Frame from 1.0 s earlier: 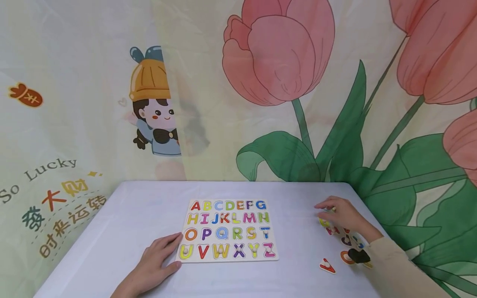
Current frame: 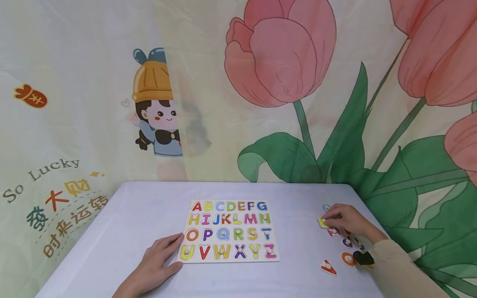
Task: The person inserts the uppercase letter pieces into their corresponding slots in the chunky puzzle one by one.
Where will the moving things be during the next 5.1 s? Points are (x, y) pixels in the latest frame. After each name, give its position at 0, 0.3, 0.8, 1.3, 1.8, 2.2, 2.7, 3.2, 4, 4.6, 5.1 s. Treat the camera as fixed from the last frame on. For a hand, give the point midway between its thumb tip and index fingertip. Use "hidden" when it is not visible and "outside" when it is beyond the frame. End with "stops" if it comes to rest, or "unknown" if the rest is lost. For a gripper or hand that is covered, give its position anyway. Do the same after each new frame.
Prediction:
yellow-green letter B piece: (323, 222) (312, 217) (277, 207) (242, 205) (222, 204) (210, 206) stops
right hand: (321, 222) (311, 217) (275, 207) (240, 205) (219, 204) (210, 205) (205, 205) (205, 205) (205, 205) (211, 205) (263, 202)

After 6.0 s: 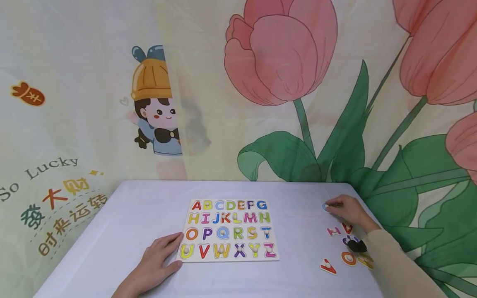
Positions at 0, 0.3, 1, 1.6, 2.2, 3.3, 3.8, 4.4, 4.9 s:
light blue letter C piece: (326, 206) (326, 206) (302, 204) (258, 205) (225, 204) (218, 205) stops
right hand: (325, 208) (325, 209) (302, 204) (255, 205) (223, 204) (216, 205) (216, 205) (238, 202) (301, 209)

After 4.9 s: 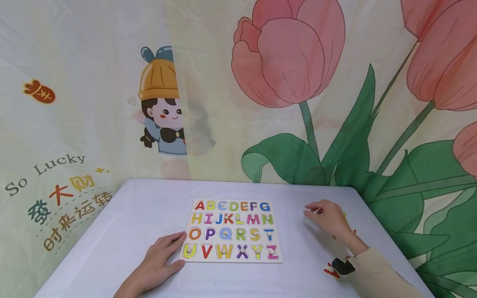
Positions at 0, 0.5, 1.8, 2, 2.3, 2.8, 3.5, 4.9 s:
green letter D piece: (340, 213) (339, 213) (332, 220) (332, 220) (332, 220) (332, 219) (286, 210) (232, 206)
right hand: (304, 212) (343, 215) (332, 222) (333, 221) (334, 220) (333, 221) (286, 210) (230, 206)

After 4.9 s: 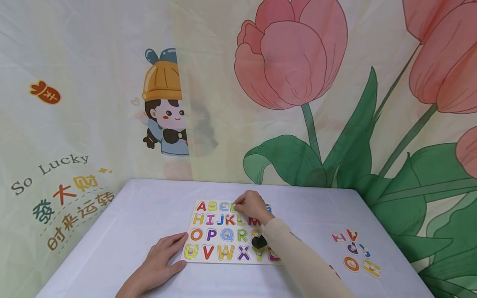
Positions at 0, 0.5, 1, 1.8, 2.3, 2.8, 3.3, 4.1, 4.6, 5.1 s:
pink letter I piece: (338, 238) (338, 238) (338, 238) (338, 238) (338, 238) (337, 238) (333, 239) (304, 233) (256, 224) (226, 219)
right hand: (232, 207) (233, 207) (232, 207) (265, 213) (327, 232) (339, 241) (333, 240) (301, 236) (253, 228) (222, 219)

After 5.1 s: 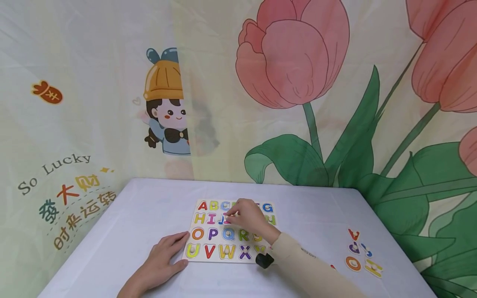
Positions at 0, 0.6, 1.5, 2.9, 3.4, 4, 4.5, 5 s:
pink letter I piece: (227, 219) (212, 218) stops
red letter A piece: (354, 234) (354, 234) (354, 234) (354, 234) (354, 233) (342, 231) stops
right hand: (224, 219) (209, 217) (207, 219) (351, 234) (352, 236) (342, 233) stops

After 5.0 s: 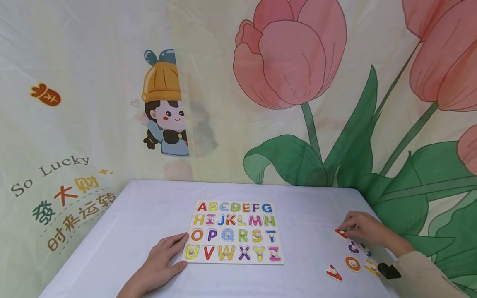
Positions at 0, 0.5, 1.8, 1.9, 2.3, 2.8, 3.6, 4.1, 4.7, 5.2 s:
red letter A piece: (341, 233) (340, 232) (242, 209) (237, 207) (218, 206) (207, 206) (201, 207) stops
right hand: (340, 235) (338, 234) (241, 209) (235, 209) (217, 206) (204, 207) (201, 207) stops

